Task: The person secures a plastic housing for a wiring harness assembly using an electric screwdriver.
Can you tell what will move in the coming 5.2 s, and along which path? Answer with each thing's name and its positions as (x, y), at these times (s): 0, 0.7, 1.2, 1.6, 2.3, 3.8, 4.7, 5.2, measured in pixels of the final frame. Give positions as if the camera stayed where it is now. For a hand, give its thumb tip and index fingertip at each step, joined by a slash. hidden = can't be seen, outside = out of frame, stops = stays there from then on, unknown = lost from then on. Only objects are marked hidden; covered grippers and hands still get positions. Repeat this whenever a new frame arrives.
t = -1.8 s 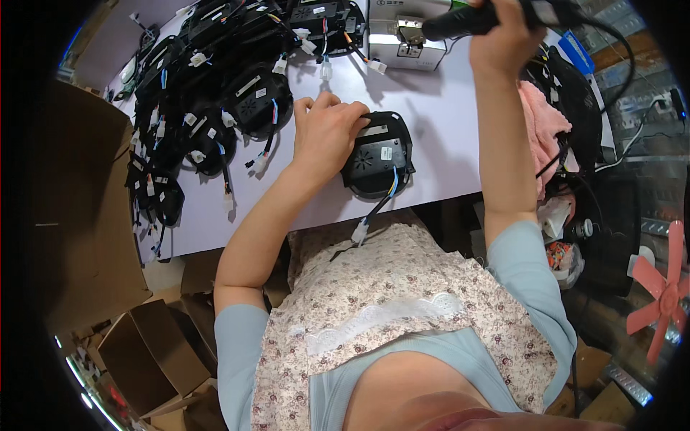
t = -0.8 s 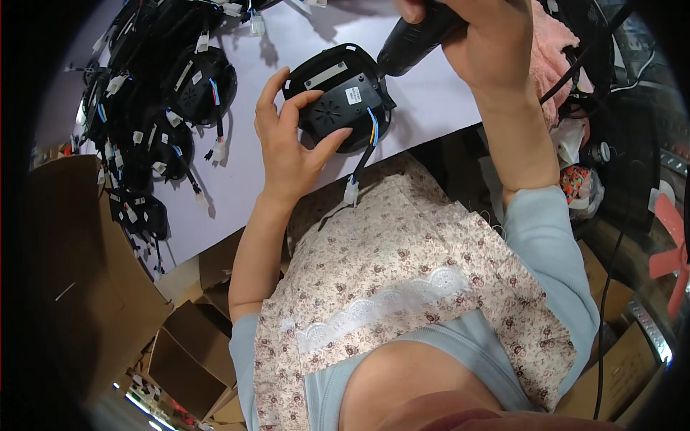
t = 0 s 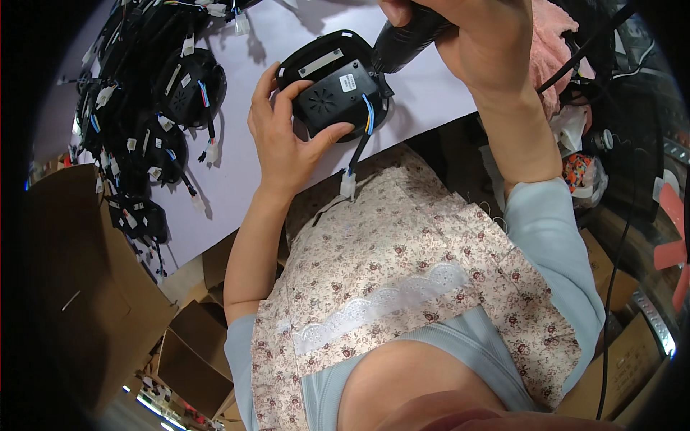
black corded electric screwdriver: (431, 19) (474, 18) (448, 21) (406, 43) hidden (248, 24) outside outside
black plastic housing with wires: (332, 87) (339, 85) (341, 84) (341, 85) (336, 81) (336, 82) (253, 269) hidden
left hand: (347, 125)/(310, 86) (352, 116)/(339, 71) (356, 117)/(339, 77) (354, 116)/(338, 78) (355, 116)/(337, 75) (338, 114)/(305, 81) (276, 272)/(255, 286) (186, 216)/(182, 214)

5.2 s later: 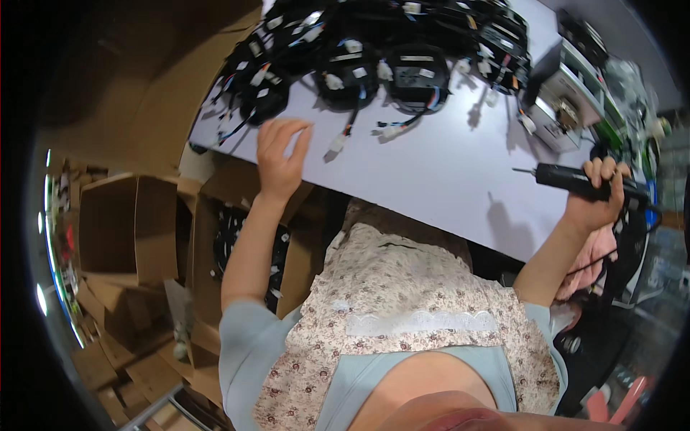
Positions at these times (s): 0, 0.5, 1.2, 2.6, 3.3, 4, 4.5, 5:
black corded electric screwdriver: (588, 183) (625, 197) hidden (553, 177) (559, 179) (558, 143) (621, 148) (609, 142)
black plastic housing with wires: (415, 78) (423, 96) (483, 168) hidden hidden (475, 171) (491, 178) (495, 179)
left hand: (306, 135)/(306, 129) (416, 112)/(432, 89) (471, 188)/(486, 156) unknown
right hand: (618, 182)/(621, 172) (646, 190)/(651, 185) (598, 84)/(607, 86) (552, 132)/(559, 133) (563, 139)/(563, 135) (538, 144)/(548, 132) (639, 120)/(641, 124) (625, 115)/(625, 114)

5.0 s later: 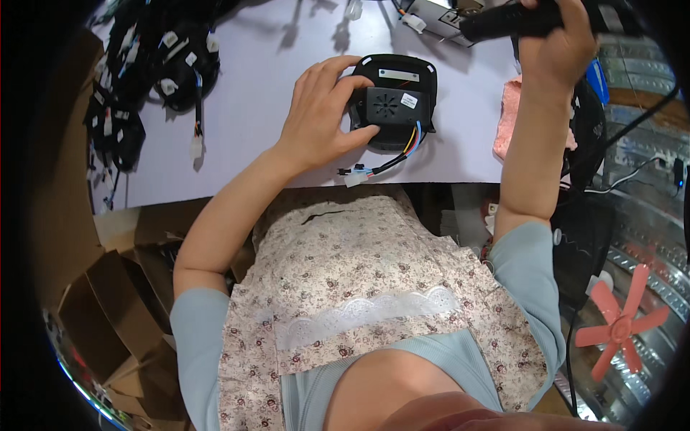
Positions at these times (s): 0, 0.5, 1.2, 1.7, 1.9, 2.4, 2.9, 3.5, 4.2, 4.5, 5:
black corded electric screwdriver: (539, 18) (453, 41) (406, 32) (537, 1) (539, 0) (557, 54) (528, 92) (529, 116) (493, 98) (479, 97) (475, 95)
black plastic housing with wires: (394, 101) (391, 104) (379, 115) (187, 275) (186, 294) hidden hidden hidden hidden hidden hidden
black plastic housing with wires: (185, 69) (185, 69) (185, 69) (185, 69) (185, 69) (184, 73) (307, 104) (360, 106) (352, 104) stops
left hand: (368, 129)/(368, 85) (372, 129)/(368, 87) (359, 136)/(357, 91) (192, 281)/(172, 285) (186, 295)/(174, 306) (189, 89)/(176, 59) (313, 130)/(311, 87) (376, 119)/(371, 109) (348, 130)/(344, 92) stops
right hand: outside (399, 29)/(418, 7) (353, 52)/(359, 32) outside outside (566, 23)/(568, 15) (559, 65)/(560, 50) (600, 116)/(594, 88) (473, 53)/(487, 39) (466, 52)/(481, 40) (448, 56)/(465, 38)

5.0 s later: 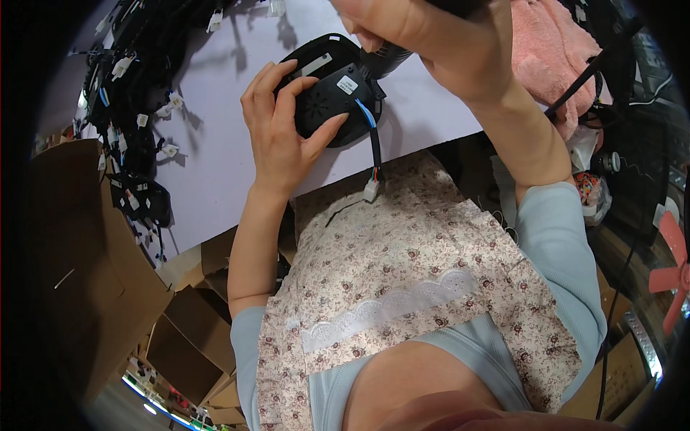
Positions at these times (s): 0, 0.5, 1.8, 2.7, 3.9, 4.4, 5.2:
black corded electric screwdriver: (410, 30) outside (318, 8) (303, 24) outside outside outside
black plastic housing with wires: (329, 91) (334, 91) (362, 79) (362, 78) (275, 150) hidden hidden
black plastic housing with wires: hidden hidden hidden hidden (123, 208) (123, 208) (130, 192)
left hand: (337, 115)/(312, 84) (339, 113)/(312, 82) (361, 109)/(330, 73) (363, 108)/(334, 71) (298, 179)/(253, 162) (240, 317)/(239, 335) (129, 165)/(125, 159)
right hand: (343, 6)/outside (322, 31)/outside outside (251, 45)/outside unknown

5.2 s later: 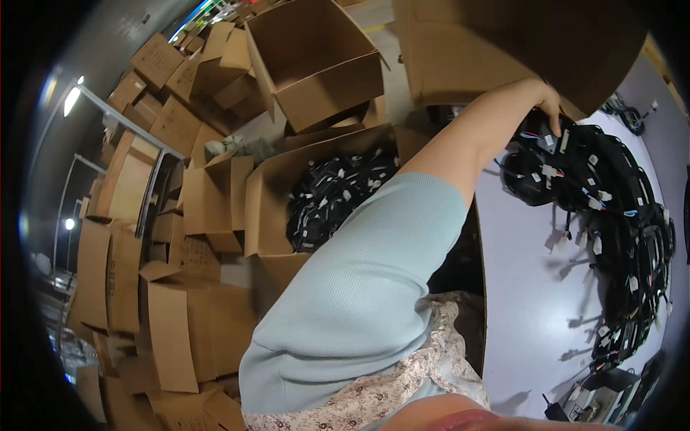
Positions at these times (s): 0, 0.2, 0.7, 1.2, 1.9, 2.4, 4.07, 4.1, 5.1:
black corded electric screwdriver: (556, 413) (564, 424) outside outside outside outside outside outside (576, 410)
black plastic housing with wires: (538, 129) (545, 127) (550, 352) (539, 378) (535, 372) hidden (529, 383) stops
left hand: (555, 139)/(555, 128) (557, 129)/(564, 109) (544, 343)/(564, 321) (537, 366)/(572, 349) (513, 370)/(540, 367) unknown

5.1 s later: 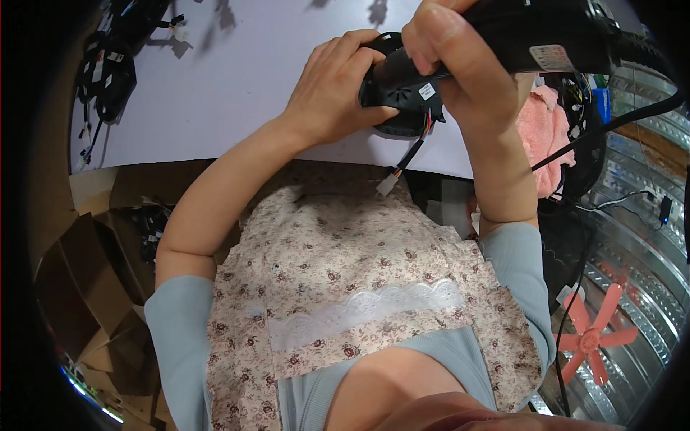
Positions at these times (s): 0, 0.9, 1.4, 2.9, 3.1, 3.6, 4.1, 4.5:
black corded electric screwdriver: (496, 43) (564, 70) (563, 90) hidden (530, 64) (517, 68) (503, 41) (533, 21)
black plastic housing with wires: (401, 86) (169, 282) hidden hidden hidden hidden hidden hidden
black plastic housing with wires: (112, 84) (112, 84) (114, 91) (368, 68) (363, 72) (370, 74) stops
left hand: (383, 109)/(380, 65) (174, 276)/(175, 293) (106, 97)/(98, 85) (362, 93)/(352, 52) (356, 97)/(349, 59) (358, 97)/(352, 59) (357, 98)/(351, 59) (348, 94)/(347, 52)
right hand: (432, 27)/(461, 10) (601, 73)/(603, 66) (598, 90)/(600, 82) outside (602, 34)/(598, 22) (526, 15)/(525, 11) (465, 19)/(484, 10) (504, 22)/(517, 9)

